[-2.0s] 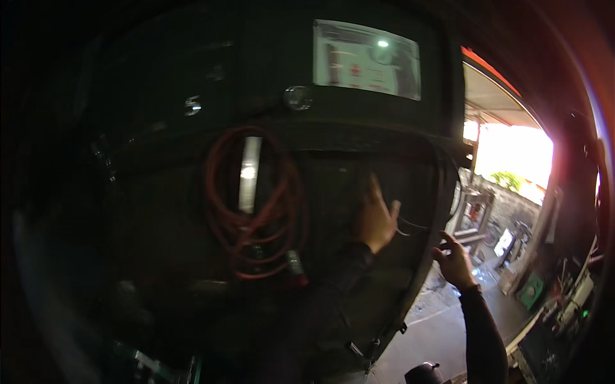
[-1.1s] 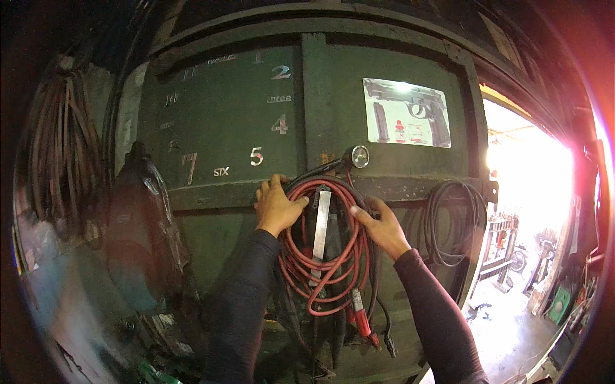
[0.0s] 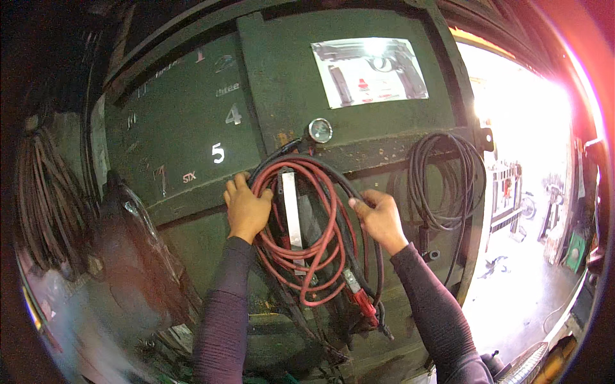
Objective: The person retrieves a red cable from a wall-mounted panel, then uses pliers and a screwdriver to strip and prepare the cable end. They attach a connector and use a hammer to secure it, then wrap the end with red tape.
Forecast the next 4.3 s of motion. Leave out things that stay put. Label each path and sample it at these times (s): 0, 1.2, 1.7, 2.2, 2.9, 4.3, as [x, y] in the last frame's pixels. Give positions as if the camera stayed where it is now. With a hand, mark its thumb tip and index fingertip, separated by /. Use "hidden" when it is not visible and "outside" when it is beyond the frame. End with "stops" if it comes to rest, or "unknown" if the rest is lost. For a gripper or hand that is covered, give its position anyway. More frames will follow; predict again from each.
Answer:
round gauge with black and red leads: [309, 144] [311, 155] [301, 154] [293, 142] [243, 168] [166, 346]
left hand: [265, 192]/[244, 175] [294, 167]/[285, 142] [279, 162]/[277, 141] [266, 158]/[261, 143] [266, 199]/[260, 187] [182, 313]/[174, 307]
right hand: [351, 202]/[356, 200] [341, 204]/[350, 193] [324, 210]/[342, 184] [323, 206]/[326, 182] [300, 188]/[303, 184] [394, 216]/[391, 219]

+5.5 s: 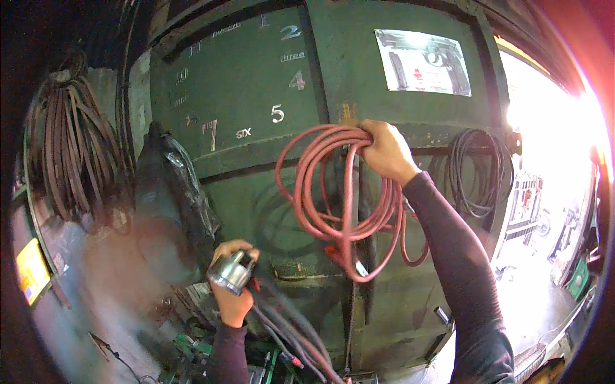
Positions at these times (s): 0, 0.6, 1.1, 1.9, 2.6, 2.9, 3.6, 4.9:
red cable: [344, 192] [368, 342] [385, 382] outside outside outside hidden hidden
round gauge with black and red leads: [242, 283] [243, 251] [281, 157] [377, 125] [365, 122] [376, 249] [376, 249] hidden
left hand: [252, 262]/[247, 253] [250, 235]/[246, 226] [263, 174]/[270, 159] [354, 123]/[350, 89] [361, 131]/[361, 99] [318, 210]/[311, 193] outside unknown
right hand: [353, 143]/[354, 132] [381, 317]/[385, 313] outside outside outside outside unknown

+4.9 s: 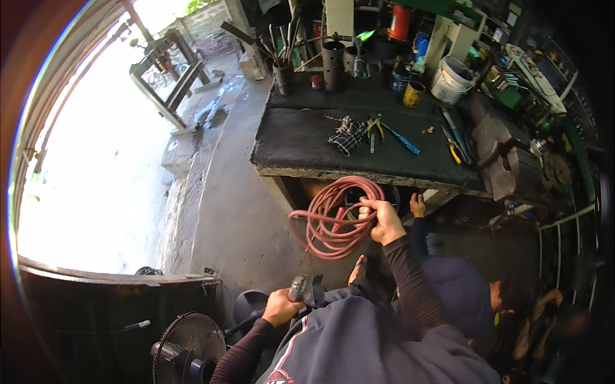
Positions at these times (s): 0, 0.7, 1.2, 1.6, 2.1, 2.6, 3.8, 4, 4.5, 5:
red cable: [341, 217] [378, 211] [376, 225] [364, 255] [313, 253] [370, 212] [339, 154] [339, 156] [347, 154] [356, 155]
red-handled battery clamp: [297, 289] [294, 147] [302, 145] stops
yellow-handled cutting pliers: [374, 127] [374, 127] [374, 127] [374, 127] [374, 127] [374, 127] [374, 127] [371, 127] [405, 101] [405, 145]
left hand: [304, 304]/[298, 299] [303, 148]/[283, 146] [346, 193]/[359, 216] [295, 214]/[299, 214] [289, 205]/[298, 209] [356, 209]/[359, 202] [353, 137]/[357, 144] [353, 139]/[356, 145] [363, 135]/[367, 142] [376, 134]/[375, 140]
right hand: [364, 198]/[364, 199] [400, 210]/[397, 205] [394, 244]/[394, 230] [379, 264]/[376, 252] [331, 246]/[326, 229] [379, 192]/[369, 196] [372, 153]/[376, 149] [373, 144]/[379, 136] [409, 118]/[407, 113] [400, 163]/[403, 163]

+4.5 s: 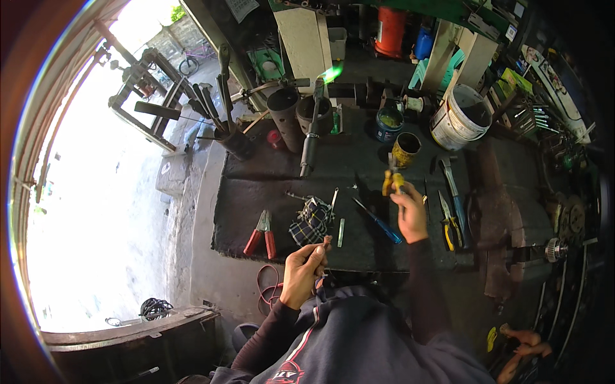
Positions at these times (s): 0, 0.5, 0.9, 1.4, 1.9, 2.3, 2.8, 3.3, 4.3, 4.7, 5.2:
red cable: [300, 274] [314, 266] [322, 268] [307, 277] [252, 304] [263, 291] [341, 263] [342, 263] [349, 268] stops
yellow-handled cutting pliers: [392, 178] [378, 254] [376, 265] [383, 267] [386, 259] [381, 243] [380, 257] [384, 254] [386, 263] stops
left hand: [321, 248]/[330, 249] [343, 235]/[345, 236] [358, 244]/[359, 237] [375, 249]/[374, 244] [396, 227]/[389, 227] [371, 227]/[372, 221] [379, 235]/[377, 232] [370, 229]/[373, 230] [360, 247]/[363, 235] [364, 245]/[367, 234] [367, 243]/[369, 233]
right hand: [396, 197]/[395, 187] [372, 269]/[379, 262] [370, 275]/[373, 271] [377, 272]/[375, 264] [370, 264]/[380, 255] [371, 253]/[376, 248] [363, 261]/[367, 266] [373, 263]/[380, 259] [375, 280]/[387, 269] [379, 278]/[391, 267] [379, 271]/[391, 268]

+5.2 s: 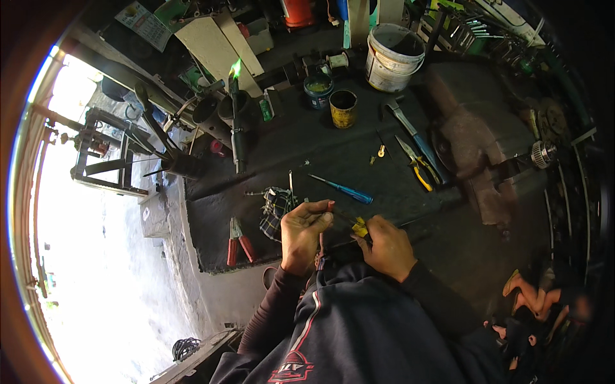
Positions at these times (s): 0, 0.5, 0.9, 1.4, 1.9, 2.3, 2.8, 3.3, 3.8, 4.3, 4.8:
red cable: [322, 242] [324, 241] [323, 243] [318, 239] [318, 240] [317, 243] [321, 247] [320, 249] [315, 248] [310, 251] [302, 271]
yellow-handled cutting pliers: [358, 227] [360, 216] [359, 217] [365, 205] [360, 209] [365, 213] [363, 212] [365, 216] [367, 213] [367, 206] [385, 204]
left hand: [330, 215]/[329, 204] [324, 206]/[332, 201] [325, 206]/[332, 201] [318, 197]/[329, 196] [321, 200]/[330, 200] [320, 199]/[328, 201] [320, 201]/[330, 206] [323, 202]/[331, 207] [330, 206]/[335, 202] [323, 205]/[336, 207] [329, 218]/[334, 213]
right hand: [355, 238]/[367, 232] [362, 233]/[370, 221] [362, 231]/[369, 220] [366, 222]/[372, 205] [361, 225]/[368, 212] [363, 227]/[370, 215] [362, 227]/[367, 212] [364, 229]/[367, 215] [366, 225]/[371, 212] [374, 217]/[377, 207] [396, 218]/[392, 207]

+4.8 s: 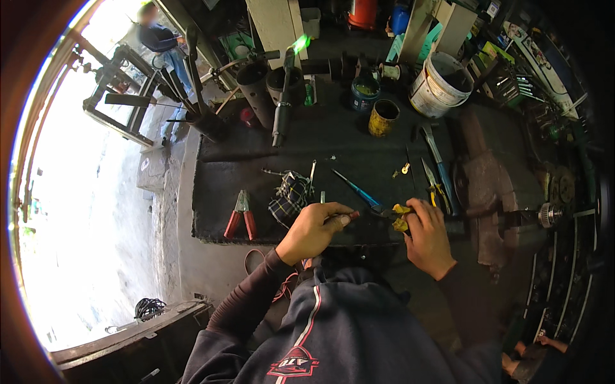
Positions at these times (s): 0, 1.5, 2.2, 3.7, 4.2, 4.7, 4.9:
red cable: [307, 261] [303, 245] [304, 246] [322, 256] [307, 260] [302, 242] [300, 246]
yellow-handled cutting pliers: [399, 217] [366, 237] [417, 199] stops
small brass connector: [395, 174] [395, 174] [395, 174] [388, 167] [377, 186] [351, 218] [350, 218]
left hand: [348, 216]/[352, 213] [353, 216]/[343, 213] [329, 195]/[342, 192] [353, 232]/[358, 235] [341, 240]/[342, 218] [334, 231]/[336, 221] [332, 231]/[333, 221]
right hand: [406, 233]/[407, 222] [356, 244]/[361, 244] [409, 213]/[421, 210] [396, 177]/[390, 173] [378, 198]/[375, 187] [361, 209]/[360, 203] [362, 210]/[358, 205]

